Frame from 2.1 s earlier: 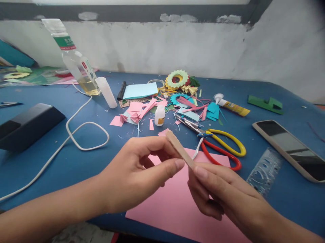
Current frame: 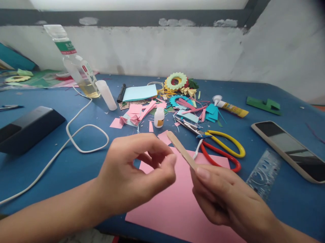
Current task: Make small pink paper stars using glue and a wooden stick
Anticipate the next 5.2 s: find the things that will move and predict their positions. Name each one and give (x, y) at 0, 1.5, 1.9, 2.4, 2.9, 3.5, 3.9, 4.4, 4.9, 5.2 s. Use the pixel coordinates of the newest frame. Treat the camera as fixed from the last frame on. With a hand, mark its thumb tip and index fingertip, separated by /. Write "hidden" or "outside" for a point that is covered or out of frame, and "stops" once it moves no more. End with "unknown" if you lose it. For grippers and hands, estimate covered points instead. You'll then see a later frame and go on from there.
wooden craft stick: (190, 161) (190, 162) (190, 164) (194, 161) (190, 164) (193, 166) (190, 166) (191, 166) (193, 168) (187, 170)
left hand: (171, 156)/(172, 162) (181, 157)/(185, 165) (175, 158)/(177, 168) (169, 143)/(167, 156) (175, 153)/(179, 159) (175, 155)/(177, 161) (176, 156)/(184, 159) (176, 159)/(185, 160) (178, 159)/(187, 162) (173, 160)/(166, 167)
right hand: (193, 167)/(213, 205) (191, 169)/(211, 211) (190, 170)/(210, 210) (196, 165)/(214, 201) (189, 167)/(212, 207) (193, 166)/(217, 202) (191, 171)/(206, 211) (190, 169)/(212, 208) (192, 174)/(214, 216) (186, 178)/(201, 204)

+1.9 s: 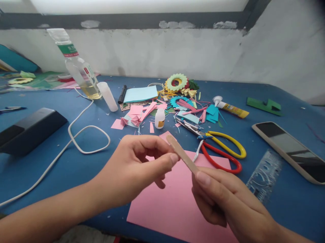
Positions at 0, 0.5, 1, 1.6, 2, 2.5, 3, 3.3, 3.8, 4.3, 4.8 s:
wooden craft stick: (190, 165) (195, 161) (191, 165) (193, 167) (191, 167) (192, 167) (193, 169) (188, 170) (191, 168) (203, 161) (193, 172)
left hand: (176, 159)/(178, 169) (170, 144)/(168, 157) (175, 154)/(180, 160) (176, 156)/(178, 161) (177, 157)/(185, 160) (177, 160)/(185, 161) (178, 160)/(187, 162) (174, 161)/(167, 168) (172, 162)/(164, 166) (170, 149)/(169, 165) (187, 159)/(189, 163)
right hand: (191, 170)/(211, 211) (197, 166)/(215, 202) (190, 168)/(213, 207) (194, 167)/(217, 202) (191, 172)/(207, 212) (191, 170)/(212, 209) (193, 174)/(215, 216) (187, 179)/(202, 205) (194, 176)/(207, 201) (205, 167)/(233, 201) (189, 160)/(199, 205)

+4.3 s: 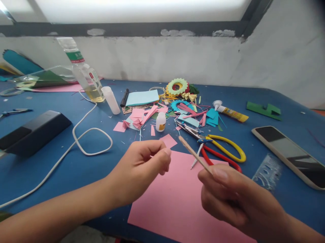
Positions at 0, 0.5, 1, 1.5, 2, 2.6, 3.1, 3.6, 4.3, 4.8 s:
wooden craft stick: (202, 163) (193, 174) (194, 172) (189, 166) (188, 170) (186, 171) (187, 169) (186, 174) (189, 172) (189, 164)
left hand: (171, 152)/(169, 167) (187, 162)/(189, 166) (183, 158)/(193, 163) (180, 157)/(184, 161) (176, 154)/(179, 171) (178, 159)/(176, 167) (180, 157)/(179, 167) (168, 139)/(179, 171) (174, 145)/(180, 156) (168, 131)/(179, 129)
right hand: (204, 169)/(231, 203) (188, 163)/(198, 207) (192, 166)/(191, 198) (188, 167)/(181, 185) (187, 169)/(177, 185) (189, 176)/(182, 187) (190, 176)/(183, 190) (190, 179)/(186, 198) (191, 178)/(186, 193) (192, 167)/(187, 182)

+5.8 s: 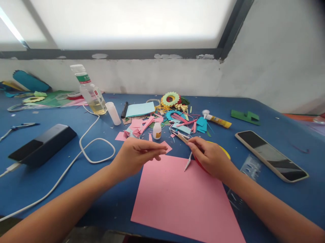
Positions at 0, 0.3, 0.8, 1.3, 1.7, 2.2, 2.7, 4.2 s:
wooden craft stick: (186, 142) (183, 141) (181, 158) stops
large pink paper sheet: (181, 196) (181, 196) (181, 196) (181, 196) (181, 196) (181, 196) (181, 200) (169, 190)
left hand: (163, 150)/(167, 150) (152, 133)/(153, 146) (144, 127)/(145, 122) (134, 117)/(136, 113) (133, 116)/(135, 113) (134, 116)/(134, 111) (133, 116)/(134, 112) (133, 120)/(135, 114)
right hand: (189, 144)/(187, 148) (185, 145)/(184, 143) (218, 151)/(218, 141) outside outside outside (199, 241)/(182, 217) (203, 223)/(178, 198)

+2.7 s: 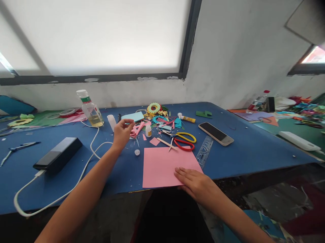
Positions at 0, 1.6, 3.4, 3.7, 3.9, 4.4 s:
large pink paper sheet: (171, 167) (162, 160) (157, 156) stops
left hand: (132, 122)/(132, 120) (134, 124)/(134, 120) (139, 128)/(139, 126) stops
right hand: (182, 181)/(172, 174) (180, 166)/(168, 160) unknown

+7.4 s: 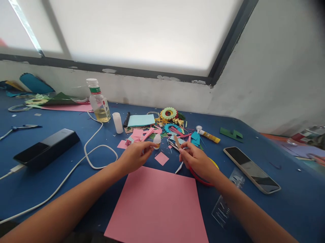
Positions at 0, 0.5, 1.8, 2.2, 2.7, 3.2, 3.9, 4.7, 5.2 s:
wooden craft stick: (179, 144) (169, 148) (174, 146) (166, 152) (168, 154) (169, 155) (168, 155) (170, 155) (170, 154)
small pink paper square: (161, 159) (161, 159) (175, 157) (171, 155) stops
left hand: (153, 148)/(158, 147) (153, 151)/(156, 151) (153, 153)/(157, 152) (154, 158)/(158, 152) (152, 156)/(156, 156) stops
right hand: (180, 148)/(179, 152) (174, 151)/(170, 155) (180, 150)/(175, 151) (174, 156)/(166, 151) (174, 159)/(166, 153) (174, 159)/(167, 154) (174, 157)/(167, 153) (177, 156)/(170, 153) (176, 157)/(171, 154)

